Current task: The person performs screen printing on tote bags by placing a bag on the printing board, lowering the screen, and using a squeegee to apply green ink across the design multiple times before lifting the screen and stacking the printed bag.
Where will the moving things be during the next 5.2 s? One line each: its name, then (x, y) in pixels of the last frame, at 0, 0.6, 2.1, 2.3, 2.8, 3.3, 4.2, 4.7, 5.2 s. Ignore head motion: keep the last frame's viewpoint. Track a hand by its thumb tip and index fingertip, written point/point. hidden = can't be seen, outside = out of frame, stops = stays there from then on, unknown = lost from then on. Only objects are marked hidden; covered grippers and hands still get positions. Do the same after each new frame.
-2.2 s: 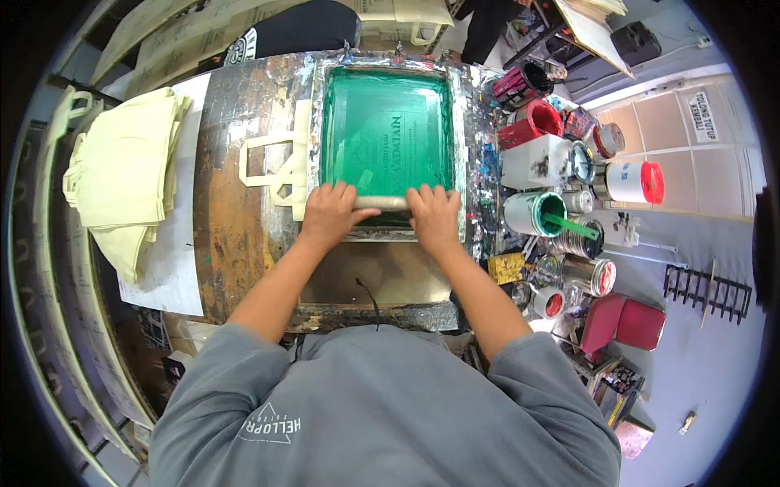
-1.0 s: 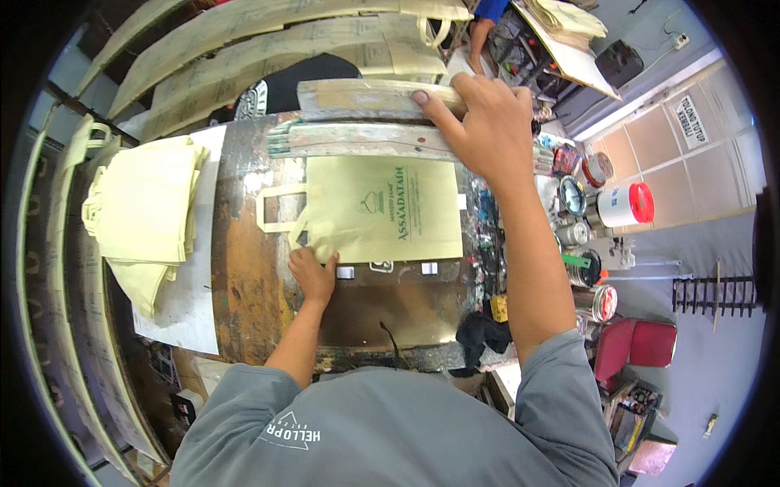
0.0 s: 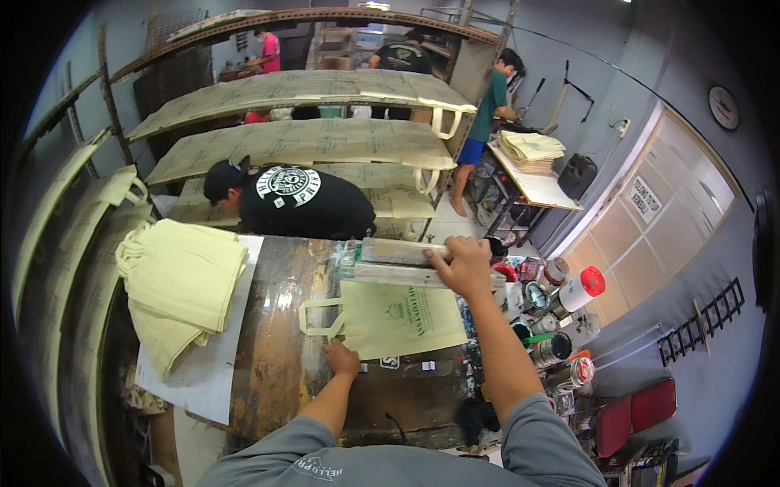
wooden squeegee: (412, 253) (412, 244) (409, 225) (416, 224) (418, 224) (410, 227) (405, 224) (411, 229) (408, 233)
printing screen frame with green ink: (414, 274) (410, 266) (402, 247) (404, 246) (408, 250) (407, 253) (399, 249) (416, 258) (409, 260)
cream tote bag: (400, 317) (396, 314) (157, 218) stops
cream tote bag: (189, 270) (189, 270) (189, 270) (189, 270) (189, 273) (191, 265) (257, 279) (384, 315) (390, 317)
left hand: (353, 350)/(337, 343) (322, 316)/(316, 307) (228, 341)/(208, 324) (215, 334)/(196, 309) (224, 330)/(211, 307) (208, 316)/(208, 304) (262, 313)/(280, 295) (410, 351)/(418, 335) (426, 375)/(412, 342)
right hand: (429, 254)/(451, 256) (423, 244)/(439, 242) (436, 225)/(452, 224) (444, 217)/(460, 219) (447, 218)/(462, 221) (439, 225)/(456, 227) (427, 222)/(449, 228) (426, 229)/(449, 231) (424, 233)/(447, 234)

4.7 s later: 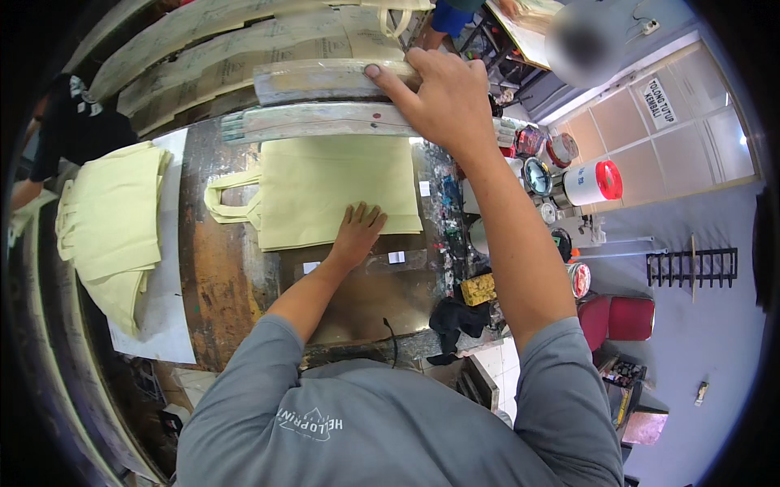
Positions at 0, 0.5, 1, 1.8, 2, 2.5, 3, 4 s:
wooden squeegee: (347, 80) (343, 88) (346, 87) (353, 214) (355, 242) (341, 147) (342, 125) (352, 234)
printing screen frame with green ink: (366, 122) (354, 125) (352, 124) (351, 176) (352, 181) (353, 194) stops
cream tote bag: (339, 191) (345, 196) (342, 203) (261, 211) stops
left hand: (374, 235)/(383, 214) (394, 269)/(375, 226) (397, 281)/(375, 231) (254, 267)/(283, 258) (260, 263)/(287, 260) (268, 270)/(297, 277) (343, 129)/(319, 112) (352, 246)/(323, 231)
right hand: (373, 78)/(416, 80) (370, 85)/(413, 85) (372, 91)/(413, 88) (390, 230)/(391, 202) (395, 254)/(391, 231) (375, 156)/(372, 135) (372, 141)/(371, 117) (385, 244)/(381, 224)

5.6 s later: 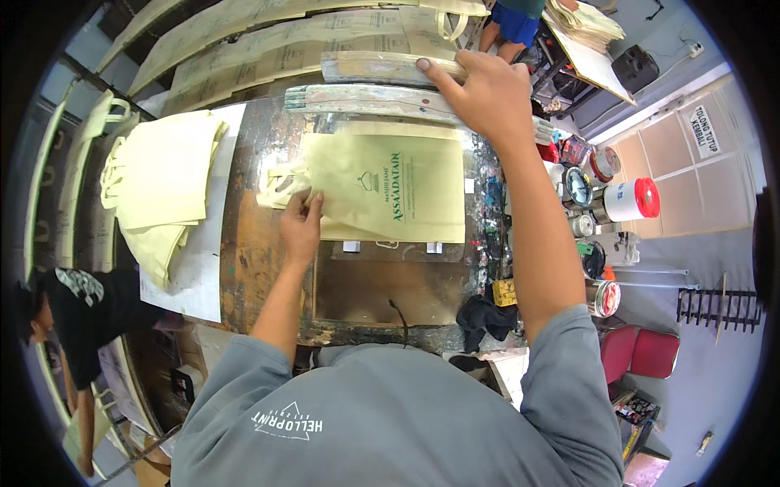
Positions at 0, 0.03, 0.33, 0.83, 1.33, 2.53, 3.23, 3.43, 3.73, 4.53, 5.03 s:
wooden squeegee: (402, 69) (402, 65) (394, 79) (403, 59) (403, 70) (394, 136) (398, 151) (397, 182) (394, 220) (396, 227) (396, 95)
printing screen frame with green ink: (408, 103) (408, 100) (396, 114) (411, 96) (413, 105) (398, 171) (398, 171) (398, 171) (398, 171) (398, 161) (402, 131)
cream tote bag: (380, 185) (374, 181) (262, 193) (194, 208) stops
cream tote bag: (408, 231) (408, 231) (408, 231) (391, 182) (311, 182) stops
left hand: (313, 196)/(306, 193) (310, 187)/(306, 185) (161, 218)/(161, 213) (418, 280)/(419, 227) (422, 242)/(400, 190) (345, 248)/(351, 291) (400, 156)/(371, 147) (396, 189)/(366, 180) (397, 225)/(366, 215) (338, 252)/(323, 224) (329, 225)/(304, 217)
right hand: (422, 70)/(465, 80) (423, 69)/(465, 80) (422, 83)/(462, 92) (423, 59)/(461, 62) (415, 67)/(460, 70) (425, 150)/(424, 128) (425, 167)/(424, 146) (424, 194)/(420, 176) (422, 230)/(421, 211) (419, 249)/(432, 228) (410, 106)/(461, 103)

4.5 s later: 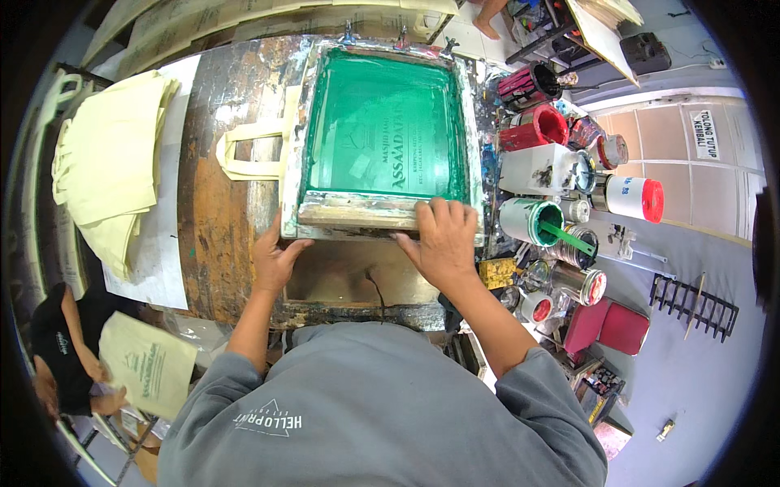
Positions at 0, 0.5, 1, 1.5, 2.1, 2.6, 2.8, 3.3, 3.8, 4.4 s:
wooden squeegee: (378, 211) (399, 58) (400, 57) outside outside outside outside outside outside outside
printing screen frame with green ink: (385, 134) (398, 103) (402, 99) (407, 28) (419, 7) (422, 3) (421, 2) (421, 3) (420, 5) (420, 10)
cream tote bag: (271, 149) (271, 149) (369, 153) (195, 178) (173, 214) stops
left hand: (310, 237)/(290, 204) (297, 197)/(269, 190) (282, 161)/(274, 159) (103, 226)/(109, 220) (363, 145)/(382, 135) (449, 61)/(468, 60) (456, 53)/(470, 45) (456, 39)/(473, 31) (445, 42)/(468, 34) (429, 97)/(433, 103)
right hand: (405, 236)/(421, 215) (419, 77)/(487, 78) (424, 66)/(481, 69) outside outside outside outside outside outside outside

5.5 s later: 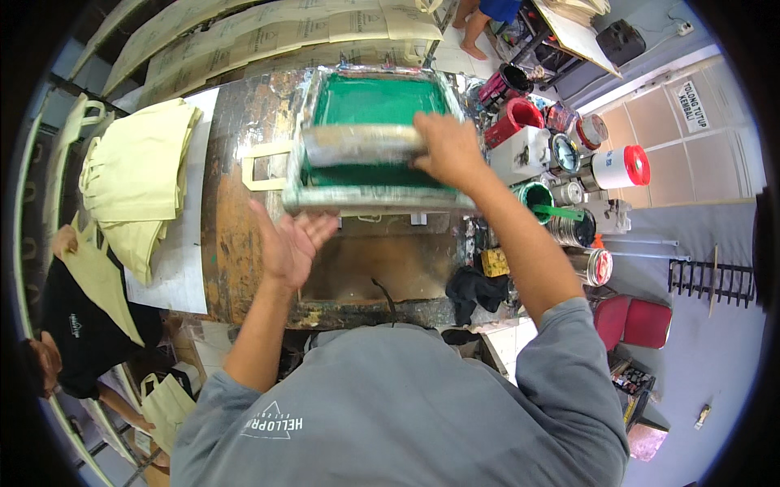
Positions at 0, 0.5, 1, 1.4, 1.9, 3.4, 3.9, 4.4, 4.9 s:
wooden squeegee: (375, 145) (375, 198) (376, 97) (379, 88) (378, 160) (379, 203) (369, 49) (370, 9) (370, 29)
printing screen frame with green ink: (380, 136) (380, 148) (379, 149) (379, 149) (379, 149) (378, 132) (374, 76) (361, 50) (359, 70)
cream tote bag: (274, 167) (274, 167) (274, 167) (274, 167) (274, 167) (274, 167) (274, 167) (363, 154) (259, 265)
left hand: (244, 198)/(303, 200) (284, 220)/(328, 226) (317, 208)/(324, 250) (374, 94)/(349, 85) (374, 168)/(345, 161) (318, 231)/(291, 198) (320, 187)/(279, 176) (310, 173)/(292, 168) (218, 310)/(212, 310)
right hand: (419, 163)/(422, 128) (417, 204)/(408, 185) (413, 108)/(410, 88) (405, 104)/(404, 85) (407, 175)/(403, 152) (420, 218)/(407, 186) (393, 23)/(442, 31) (402, 7)/(439, 2) (416, 26)/(444, 16)

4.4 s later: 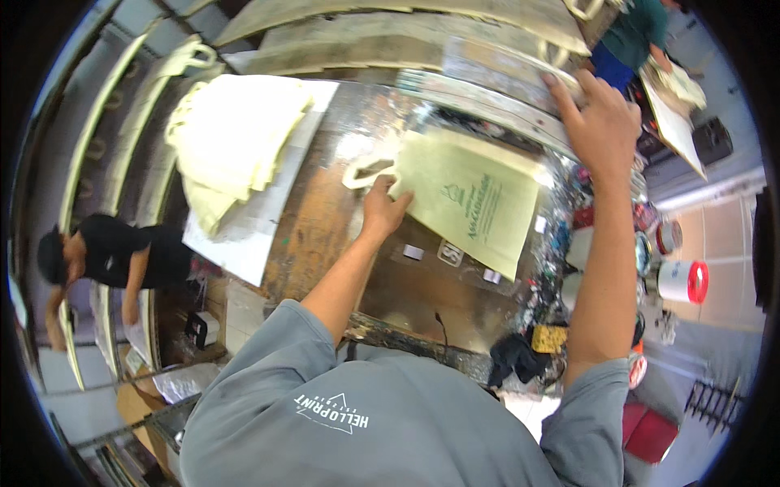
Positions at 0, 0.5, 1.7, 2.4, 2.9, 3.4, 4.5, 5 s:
wooden squeegee: (514, 69) (509, 88) (516, 72) (514, 89) (517, 87) (515, 88) (478, 155) (490, 132)
printing screen frame with green ink: (500, 110) (495, 126) (503, 116) (508, 135) (516, 122) (499, 119) (473, 208) (474, 205)
cream tote bag: (466, 201) (327, 266) (164, 327) hidden hidden hidden hidden hidden
bunch of cream tote bags: (241, 134) (241, 134) (252, 110) (467, 199) (467, 203) (468, 205) (390, 174) (390, 174)
left hand: (408, 198)/(391, 187) (271, 288)/(265, 285) (273, 141)/(272, 145) (536, 242)/(526, 226) (484, 304)/(491, 254) (501, 284)/(490, 221) (371, 236)/(412, 258) (492, 138)/(475, 114)
right hand: (546, 80)/(575, 82) (552, 101)/(576, 97) (557, 83)/(580, 86) (537, 94)/(570, 103) (545, 72)/(575, 98) (544, 95)/(577, 109) (505, 176)/(507, 157) (509, 155)/(513, 136)

